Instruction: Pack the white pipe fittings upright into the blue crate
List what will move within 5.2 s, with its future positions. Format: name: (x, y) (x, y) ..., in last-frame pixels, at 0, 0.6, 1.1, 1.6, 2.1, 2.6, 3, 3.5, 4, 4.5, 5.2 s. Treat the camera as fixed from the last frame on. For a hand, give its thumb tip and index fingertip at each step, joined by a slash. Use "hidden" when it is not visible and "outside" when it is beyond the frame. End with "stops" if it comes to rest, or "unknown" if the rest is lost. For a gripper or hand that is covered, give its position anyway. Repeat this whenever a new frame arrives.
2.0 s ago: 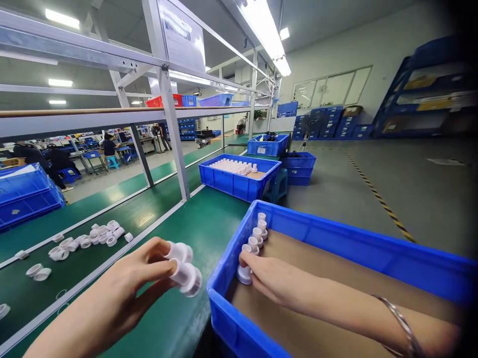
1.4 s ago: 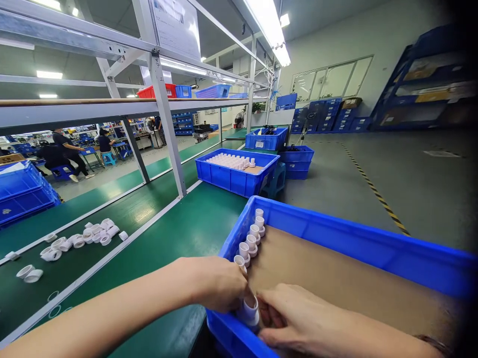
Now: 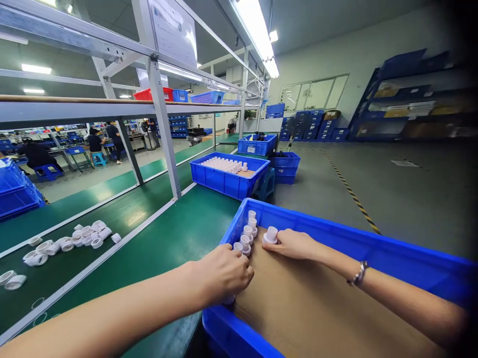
white pipe fitting: (271, 237) hidden hidden hidden hidden (261, 225) stops
white pipe fitting: hidden hidden outside outside outside (202, 232) (272, 243) (266, 251) (263, 246) (264, 243) (242, 256)
white pipe fitting: hidden hidden hidden outside outside (126, 283) (246, 261) (255, 261) (253, 258) (254, 259) hidden
left hand: (239, 282)/(240, 279) outside unknown

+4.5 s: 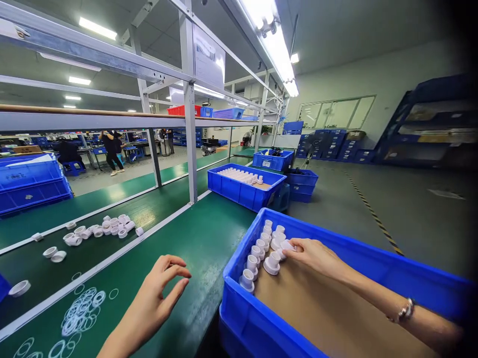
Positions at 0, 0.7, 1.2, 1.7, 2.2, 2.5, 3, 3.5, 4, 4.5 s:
white pipe fitting: (285, 248) (269, 251) hidden hidden hidden hidden hidden hidden hidden hidden
white ring nut: hidden hidden (50, 262) (52, 258) (49, 255) outside outside outside hidden hidden
left hand: (187, 278)/(191, 280) (164, 309)/(170, 312) (58, 284)/(48, 275) (36, 276)/(38, 276) (62, 274)/(59, 274) outside unknown

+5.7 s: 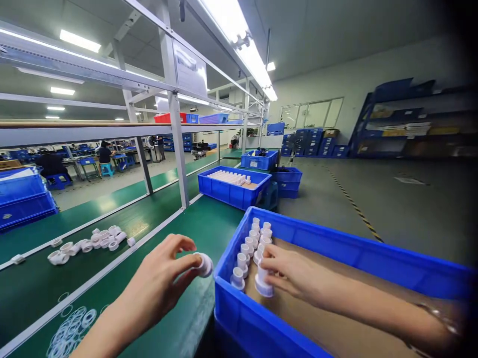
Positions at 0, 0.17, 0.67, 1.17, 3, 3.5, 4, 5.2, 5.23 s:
white ring nut: (203, 266) (236, 268) (255, 289) hidden hidden hidden hidden hidden hidden
left hand: (194, 270)/(200, 267) (232, 268)/(236, 272) (252, 286)/(260, 288) (137, 239)/(138, 233) unknown
right hand: (263, 272)/(270, 278) (258, 274)/(258, 276) (283, 288)/(286, 287) (187, 226)/(189, 224) outside unknown

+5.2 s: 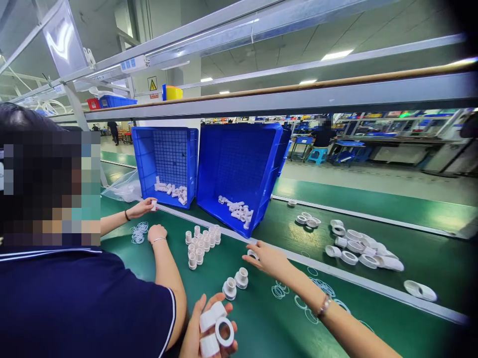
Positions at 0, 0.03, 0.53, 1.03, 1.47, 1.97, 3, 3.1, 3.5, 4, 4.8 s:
handful of white ring nuts: (216, 329) (217, 329) (213, 319) (210, 310) (214, 315) (219, 314) (214, 307) (214, 306) (212, 303) (202, 305) hidden
white pipe fitting: (230, 288) (230, 288) (230, 288) (230, 288) (230, 288) (230, 288) (230, 288) (230, 288) (230, 288) (230, 288) (248, 304)
white pipe fitting: (242, 278) (242, 278) (242, 278) (242, 278) (242, 278) (242, 278) (242, 278) (242, 278) (242, 278) (242, 278) (249, 286)
white ring nut: (252, 255) (252, 254) (235, 236) (220, 231) (248, 262) (257, 263) (257, 263) (257, 263) (257, 263) (257, 263) (267, 270)
white ring nut: hidden hidden hidden hidden hidden (227, 281) (220, 232) (233, 248) (248, 259) stops
white ring nut: hidden hidden hidden hidden hidden hidden hidden hidden (221, 295) (216, 242) hidden
left hand: (205, 292)/(218, 293) (205, 293)/(219, 294) (201, 294)/(217, 298) (198, 283)/(205, 281) (165, 225)/(175, 221) (206, 285)/(223, 286) unknown
right hand: (245, 257)/(248, 250) (245, 257)/(248, 250) (233, 242)/(232, 234) (217, 233)/(218, 233) (246, 258)/(251, 261) (232, 294)/(230, 285) (222, 235)/(224, 236) (231, 243)/(234, 244) (222, 304)/(222, 299) (214, 245)/(219, 245) (267, 266)/(265, 266)

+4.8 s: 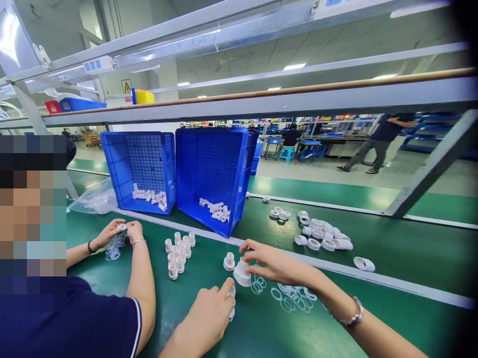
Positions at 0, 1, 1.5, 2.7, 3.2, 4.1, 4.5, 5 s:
handful of white ring nuts: hidden hidden hidden outside (213, 327) (192, 302) hidden hidden
white ring nut: hidden hidden hidden hidden hidden hidden (192, 239) (202, 262)

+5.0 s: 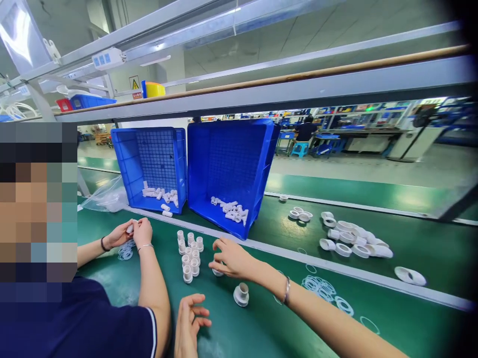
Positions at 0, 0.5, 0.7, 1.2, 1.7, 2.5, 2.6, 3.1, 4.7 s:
white ring nut: (218, 268) (230, 279) stops
white ring nut: hidden hidden (348, 246) (377, 239) (206, 264) (223, 325) (223, 319) (235, 320) hidden
white ring nut: hidden (329, 242) (329, 242) (289, 279) (217, 344) (191, 277) (198, 284) (237, 315) (237, 315)
left hand: (136, 220)/(134, 227) (214, 244)/(220, 250) (319, 265)/(315, 266) (352, 269)/(349, 259) (213, 350)/(209, 328) (190, 278)/(188, 271) (196, 285)/(195, 279) (199, 281)/(183, 254) (238, 311)/(236, 285)
right hand: (209, 268)/(217, 266) (342, 236)/(347, 241) (348, 245)/(348, 248) (372, 242)/(367, 244) (207, 275)/(204, 269) (223, 340)/(228, 327) (226, 331)/(231, 318) (282, 234)/(279, 230) (266, 260)/(266, 271)

